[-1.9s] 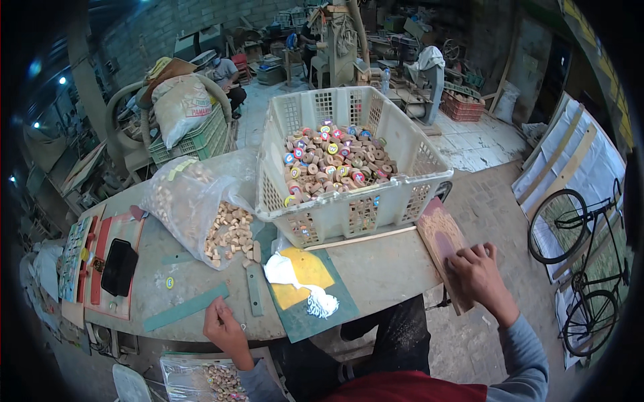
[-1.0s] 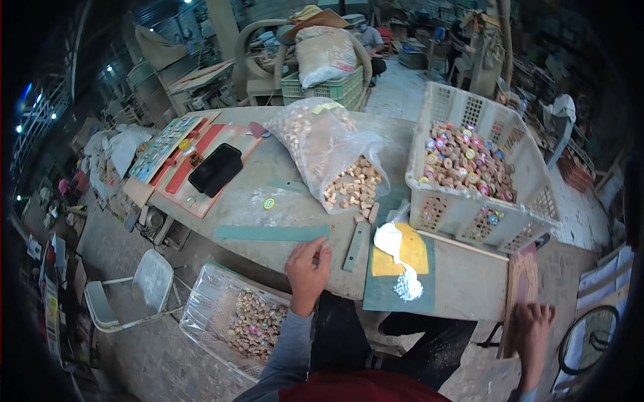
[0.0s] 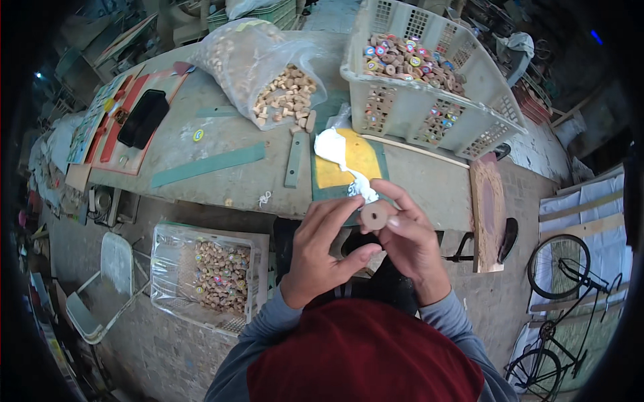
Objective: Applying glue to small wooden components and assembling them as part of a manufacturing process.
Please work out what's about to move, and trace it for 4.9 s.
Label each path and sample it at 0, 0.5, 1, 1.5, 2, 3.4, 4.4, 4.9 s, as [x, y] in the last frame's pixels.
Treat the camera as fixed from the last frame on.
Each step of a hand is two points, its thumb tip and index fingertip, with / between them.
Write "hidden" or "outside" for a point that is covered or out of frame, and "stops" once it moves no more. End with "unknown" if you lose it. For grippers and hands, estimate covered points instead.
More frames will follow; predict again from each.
wooden disc with orange Z sticker: [374, 216] [262, 181] [238, 156] stops
wooden disc with yellow sticker: hidden hidden hidden hidden [423, 40] [485, 230] hidden hidden
left hand: [377, 244]/[362, 200] [273, 189]/[263, 168] [244, 168]/[231, 136] [240, 168]/[219, 144] [239, 164]/[220, 143] [233, 158]/[214, 143] [214, 164]/[197, 153] [207, 162]/[191, 153]
right hand: [393, 222]/[374, 183] [421, 241]/[416, 210] [489, 94]/[478, 85] [412, 70]/[410, 70] [427, 45]/[425, 43] [485, 237]/[486, 227] stops

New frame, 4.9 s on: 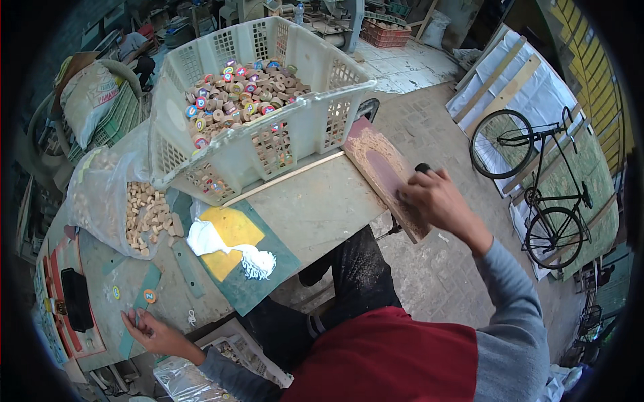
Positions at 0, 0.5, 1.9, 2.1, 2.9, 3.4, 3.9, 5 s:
wooden disc with blue H sticker: hidden hidden hidden hidden hidden [203, 71] [381, 108] [385, 169]
left hand: [138, 311]/[123, 311] [142, 310]/[124, 310] [175, 316]/[161, 309] [150, 302]/[138, 295] [149, 311]/[132, 298] [154, 312]/[131, 302] [134, 304]/[118, 298] [131, 302]/[117, 301]
right hand: [407, 197]/[400, 193] [404, 198]/[396, 191] [309, 263]/[290, 256] [379, 199]/[359, 193] [219, 100]/[217, 100] [207, 77]/[211, 77] [382, 116]/[378, 106] [392, 173]/[385, 164]

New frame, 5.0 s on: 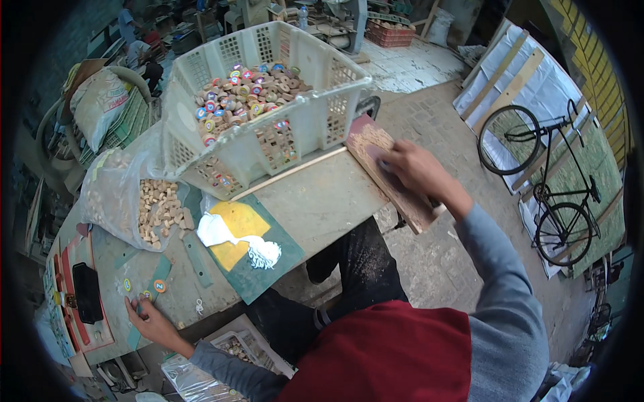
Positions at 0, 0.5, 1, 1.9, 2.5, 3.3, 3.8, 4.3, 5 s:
wooden disc with blue H sticker: [383, 164] [387, 168] [391, 176] [397, 190] [352, 205] [289, 225] hidden hidden [138, 291]
left hand: [139, 298]/[126, 298] [142, 301]/[128, 301] [141, 299]/[127, 301] [139, 309]/[126, 311] [139, 306]/[126, 307] [269, 272]/[239, 253] [155, 295]/[144, 287] [143, 285]/[139, 281] [145, 309]/[133, 302]
right hand: [390, 168]/[384, 159] [398, 177]/[390, 171] [408, 182]/[402, 177] [404, 190]/[396, 181] [400, 179]/[394, 172] [292, 234]/[258, 218] [321, 223]/[301, 214] [348, 135]/[326, 138] [244, 79]/[240, 80]

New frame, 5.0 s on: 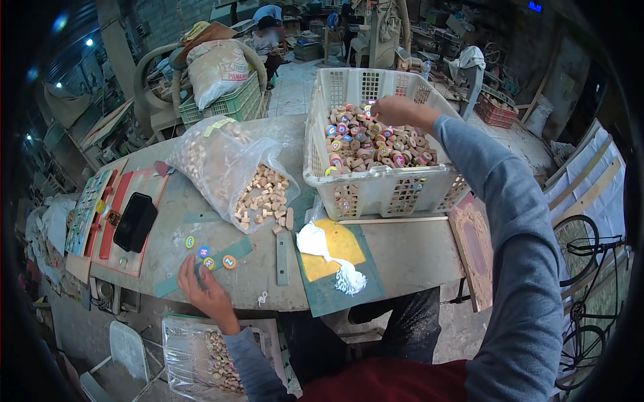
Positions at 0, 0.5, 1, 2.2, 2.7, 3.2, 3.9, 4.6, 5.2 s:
plain-faced wooden disc with hole: hidden hidden [469, 108] [476, 260] [475, 260] hidden hidden [397, 247] [300, 243]
left hand: [201, 270]/[191, 257] [202, 270]/[190, 257] [200, 263]/[191, 256] [194, 264]/[188, 256] [181, 268]/[177, 261] [181, 271]/[178, 263] [186, 266]/[182, 259] [196, 270]/[180, 260] [196, 272]/[187, 260]
right hand: [382, 117]/[377, 116] [383, 130]/[378, 127] [474, 119]/[466, 104] [480, 267]/[479, 259] [480, 268]/[477, 256] [482, 269]/[476, 261] [481, 257]/[479, 244] [402, 259]/[392, 243] [228, 193]/[215, 177]

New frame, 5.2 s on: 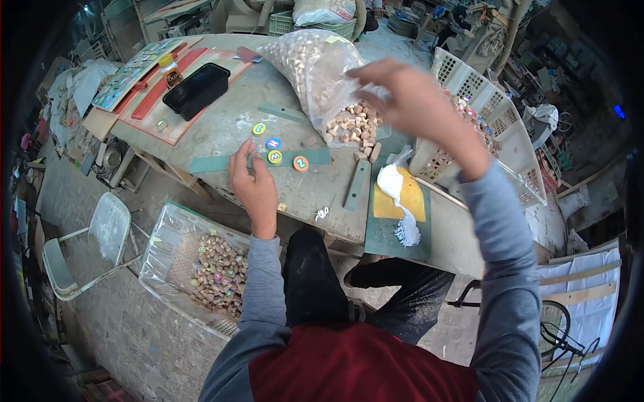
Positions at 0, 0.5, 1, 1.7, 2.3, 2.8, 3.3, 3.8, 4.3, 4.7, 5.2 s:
plain-faced wooden disc with hole: [386, 176] [318, 140] stops
wooden disc with blue U sticker: hidden hidden hidden hidden [499, 71] [438, 259] [443, 285] [501, 269] [500, 267] [496, 275] [496, 275]
wooden disc with purple sticker: hidden hidden hidden hidden [492, 82] [441, 274] [428, 298] hidden hidden hidden hidden
left hand: [256, 158]/[251, 142] [256, 155]/[254, 143] [246, 156]/[244, 147] [247, 156]/[246, 148] [247, 165]/[243, 152] [425, 254]/[434, 237] [432, 281]/[434, 256] [376, 283]/[380, 282] [368, 286]/[369, 285] [365, 284]/[366, 282] [368, 285]/[373, 283]
right hand: [362, 94]/[354, 73] [494, 118]/[492, 120] [458, 130]/[447, 115] [454, 131]/[446, 116] [498, 81]/[498, 81] [442, 279]/[450, 259] [444, 295]/[444, 284] [496, 273]/[501, 265] [497, 269]/[500, 262] [494, 279]/[495, 276] [496, 281]/[497, 271]

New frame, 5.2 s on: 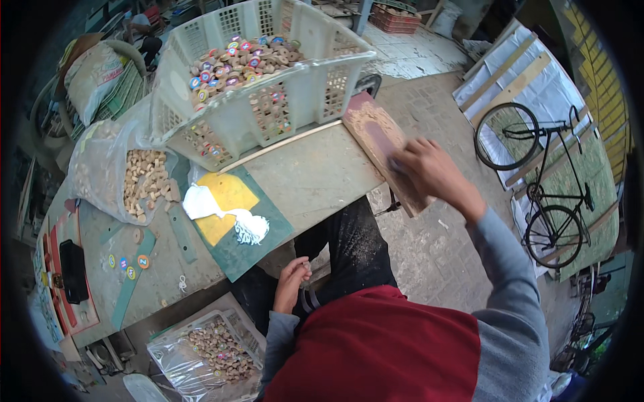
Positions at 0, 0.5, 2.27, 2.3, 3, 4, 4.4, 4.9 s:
wooden disc with blue U sticker: [396, 163] [387, 154] [309, 148] [297, 157] [159, 252] stops
wooden disc with purple sticker: hidden hidden hidden hidden [178, 290] [319, 162] [390, 147] [397, 157]
left hand: [305, 266]/[309, 259] [294, 299]/[296, 292] [147, 303]/[137, 301] [151, 305]/[140, 302] [188, 291]/[163, 289] [168, 276]/[137, 272] [141, 281]/[124, 277] [143, 282]/[127, 277]
right hand: [404, 167]/[395, 157] [393, 155]/[387, 146] [323, 136]/[310, 146] [308, 145]/[296, 155] [180, 245]/[170, 230] [323, 166]/[322, 159] [389, 150]/[395, 146] [400, 162]/[394, 149]

